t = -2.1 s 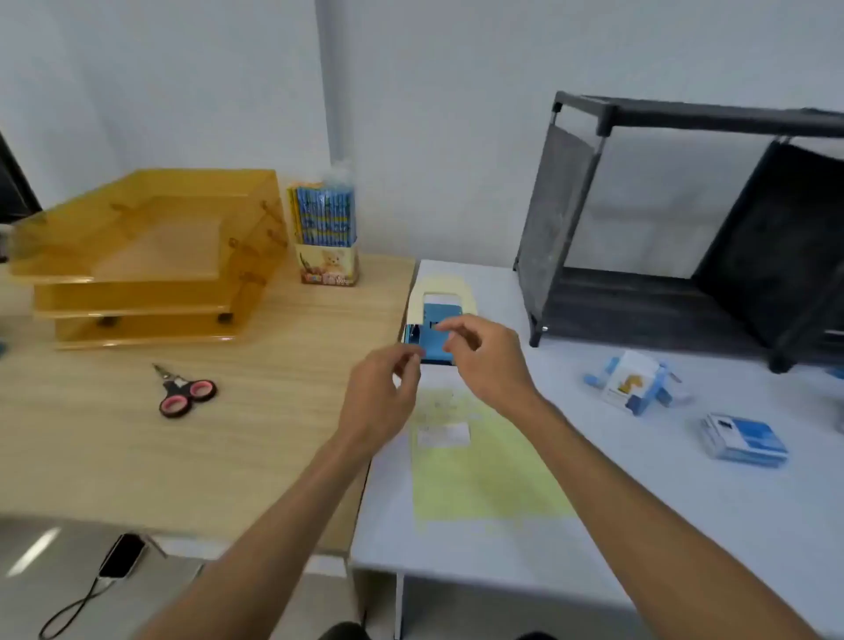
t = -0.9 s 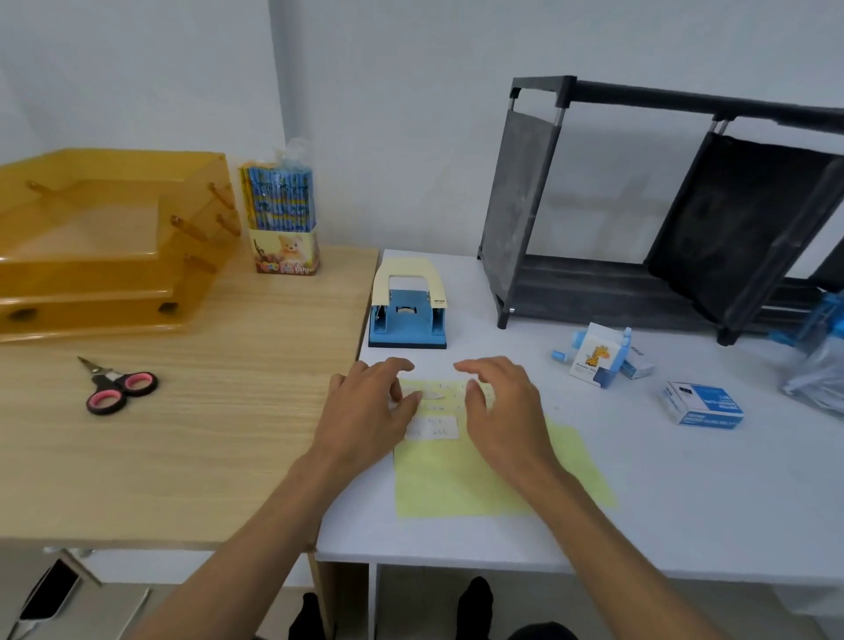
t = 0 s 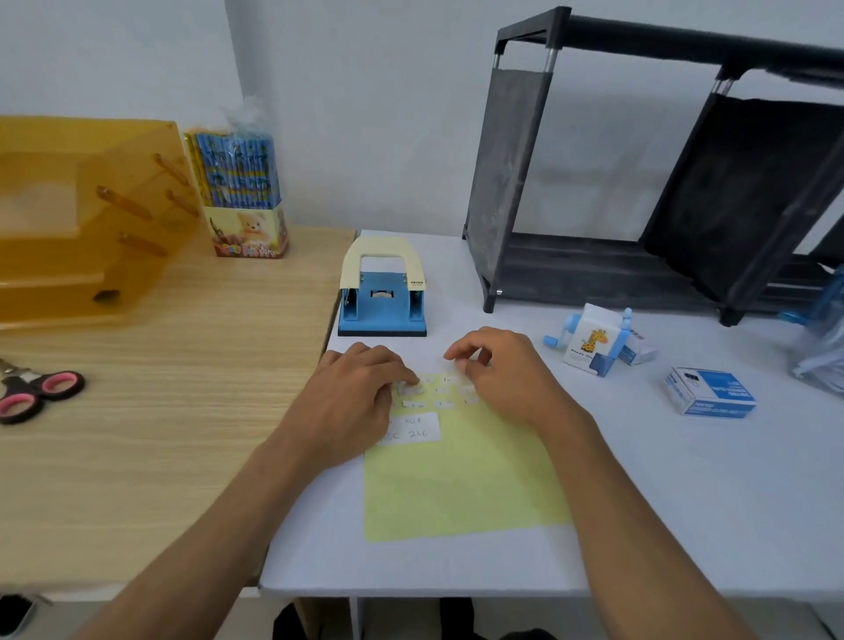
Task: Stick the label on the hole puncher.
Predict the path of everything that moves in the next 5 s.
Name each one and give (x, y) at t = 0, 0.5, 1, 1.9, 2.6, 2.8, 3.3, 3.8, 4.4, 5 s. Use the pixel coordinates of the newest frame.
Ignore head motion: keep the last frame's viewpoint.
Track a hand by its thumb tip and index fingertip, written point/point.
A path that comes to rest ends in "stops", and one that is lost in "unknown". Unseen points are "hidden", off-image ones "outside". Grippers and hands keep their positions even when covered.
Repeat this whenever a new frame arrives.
small white label: hidden hidden (480, 380) (471, 383) (454, 352) (450, 349) (454, 338) (404, 260) (398, 281) (371, 298)
left hand: (380, 381)/(414, 380) (394, 380)/(428, 383) (431, 386)/(473, 383) (429, 379)/(464, 371) (450, 346)/(446, 351) (443, 342)/(439, 348) (412, 322)/(420, 315) (360, 251)/(346, 230) (366, 262)/(365, 234) (361, 260)/(363, 239)
right hand: (462, 360)/(443, 359) (491, 356)/(472, 349) (480, 369)/(481, 370) (473, 378)/(474, 383) (459, 345)/(460, 349) (454, 342)/(455, 340) (457, 335)/(454, 343) (408, 258)/(408, 265) (410, 279)/(409, 280) (363, 312)/(380, 293)

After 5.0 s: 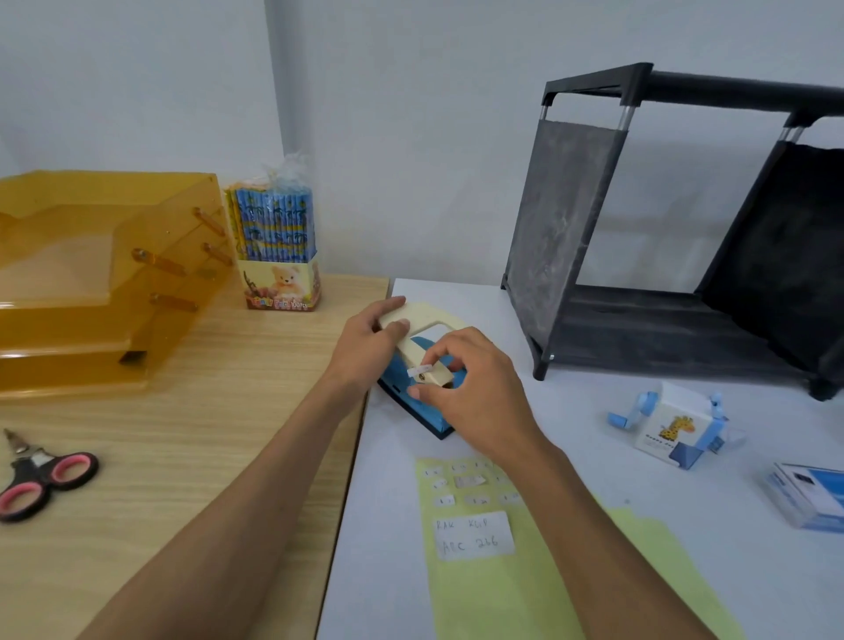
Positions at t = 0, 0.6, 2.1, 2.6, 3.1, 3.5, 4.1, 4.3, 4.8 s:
blue and cream hole puncher: (421, 363) (419, 366) (452, 388) stops
small white label: (417, 372) (463, 346) (456, 331) (461, 345) (459, 357) stops
left hand: (402, 323)/(404, 299) (378, 310)/(382, 328) (448, 326)/(450, 334) (434, 338)/(450, 328) (436, 356)/(455, 358) stops
right hand: (407, 387)/(427, 368) (461, 350)/(476, 340) (470, 322)/(470, 328) (470, 342)/(466, 351) (466, 353)/(460, 364) (469, 352)/(464, 363) (468, 353)/(470, 357) (469, 353)/(475, 343) (472, 352)/(474, 338)

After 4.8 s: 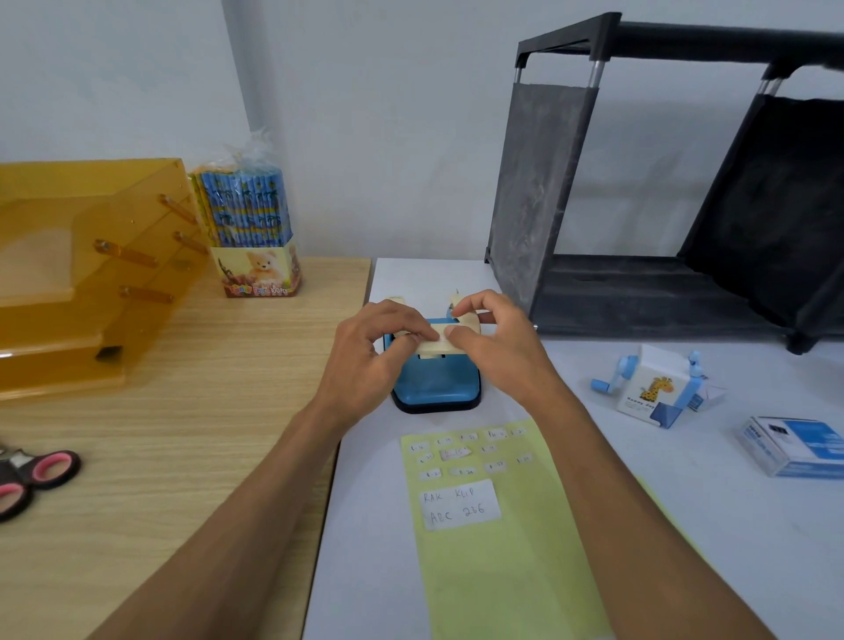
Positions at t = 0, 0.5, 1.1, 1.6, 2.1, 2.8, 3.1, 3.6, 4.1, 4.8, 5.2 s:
left hand: (412, 333)/(437, 332) (427, 329)/(449, 335) (443, 350)/(454, 331) (446, 348)/(439, 335) (446, 348)/(440, 336) (446, 348)/(442, 332) (445, 347)/(441, 334) (443, 349)/(431, 333) (431, 357)/(426, 344) (429, 359)/(426, 346) (426, 356)/(432, 342)
right hand: (452, 326)/(453, 313) (459, 326)/(452, 314) (470, 324)/(452, 317) (456, 328)/(447, 315) (451, 327)/(447, 316) (451, 325)/(449, 314) (449, 323)/(448, 315) (450, 328)/(450, 320) (449, 337)/(449, 331) (457, 342)/(447, 327) (456, 336)/(451, 332)

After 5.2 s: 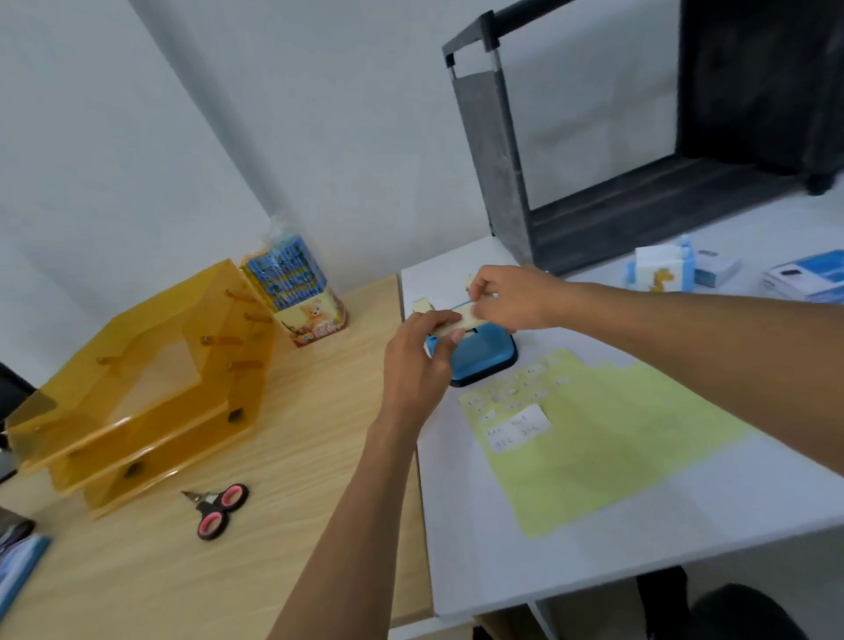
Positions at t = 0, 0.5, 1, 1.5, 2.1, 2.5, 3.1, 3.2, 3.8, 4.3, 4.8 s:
left hand: (456, 329)/(458, 316) (460, 328)/(457, 319) (459, 328)/(459, 318) (457, 329)/(458, 322) (458, 328)/(455, 318) (459, 329)/(459, 318) (461, 331)/(447, 315) (465, 337)/(441, 310) (479, 355)/(420, 322) (465, 348)/(458, 320) (458, 332)/(451, 298)
right hand: (475, 305)/(470, 304) (479, 307)/(478, 304) (470, 312)/(482, 309) (469, 309)/(487, 310) (476, 307)/(487, 309) (467, 308)/(487, 310) (478, 297)/(474, 301) (483, 296)/(477, 291) (572, 336)/(560, 324) (564, 355)/(556, 346) (563, 357)/(556, 346)

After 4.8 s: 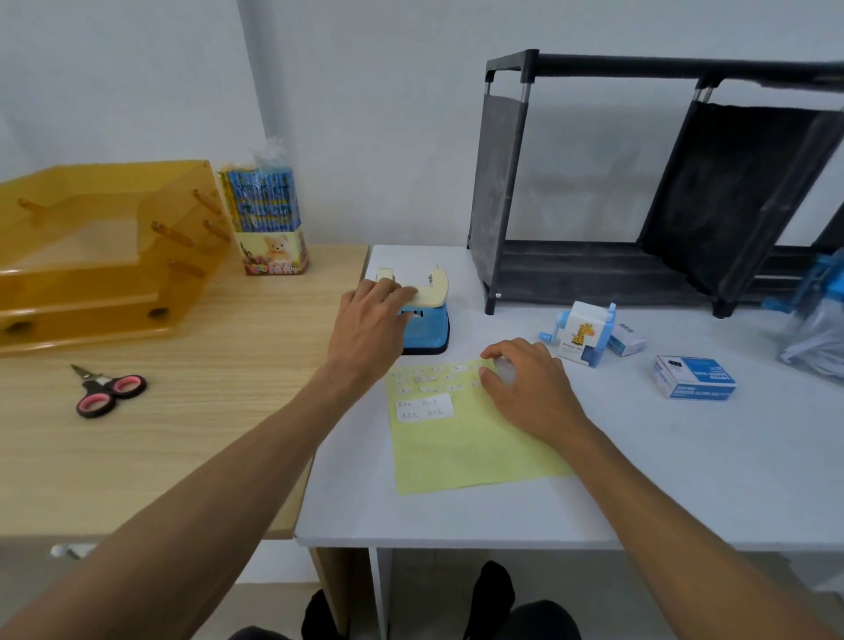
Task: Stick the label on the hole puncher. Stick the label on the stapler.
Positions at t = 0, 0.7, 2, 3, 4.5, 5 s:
left hand: (405, 312)/(410, 280) (392, 310)/(404, 288) (408, 306)/(402, 295) (467, 391)/(461, 367) stops
right hand: (483, 365)/(482, 355) (432, 311)/(427, 272) (427, 306)/(428, 291) (485, 367)/(471, 363) (468, 368)/(471, 369) (471, 365)/(471, 358)

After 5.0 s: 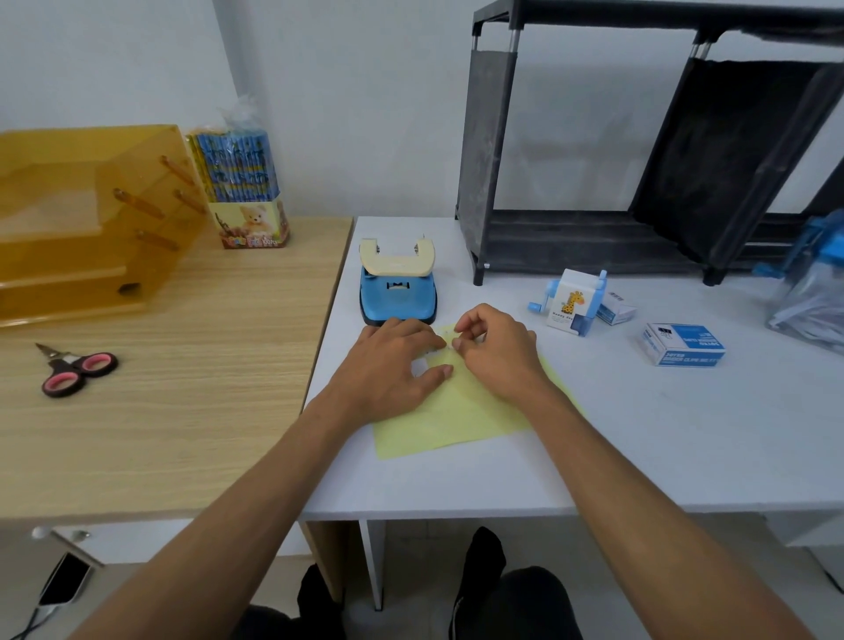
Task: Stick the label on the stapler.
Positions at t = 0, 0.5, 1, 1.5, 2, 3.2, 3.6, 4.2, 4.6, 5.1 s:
blue and white giraffe pencil sharpener: (574, 302) (574, 302) (574, 302) (574, 302) (574, 302) (559, 304) (559, 312) (559, 305) (550, 302) (549, 304)
yellow-green label backing sheet: (456, 397) (457, 397) (441, 420) (454, 424) stops
small white label: (454, 340) (482, 323) (499, 338) (550, 326) (580, 302) (590, 295) (587, 296) (569, 294) (553, 294) (551, 296)
left hand: (450, 363)/(444, 340) (448, 366)/(449, 341) (451, 373)/(442, 353) (548, 320)/(540, 331) (584, 288)/(576, 291) (553, 321)/(574, 274) (550, 330)/(572, 278) (550, 329)/(564, 273) (535, 296)/(562, 271) (552, 292)/(563, 276)
right hand: (457, 337)/(457, 329) (485, 318)/(489, 312) (502, 335)/(512, 327) (557, 326)/(566, 321) (588, 302)/(585, 307) (601, 293)/(591, 301) (598, 297)/(588, 302) (576, 290)/(568, 293) (561, 294)/(556, 294) (561, 294)/(554, 296)

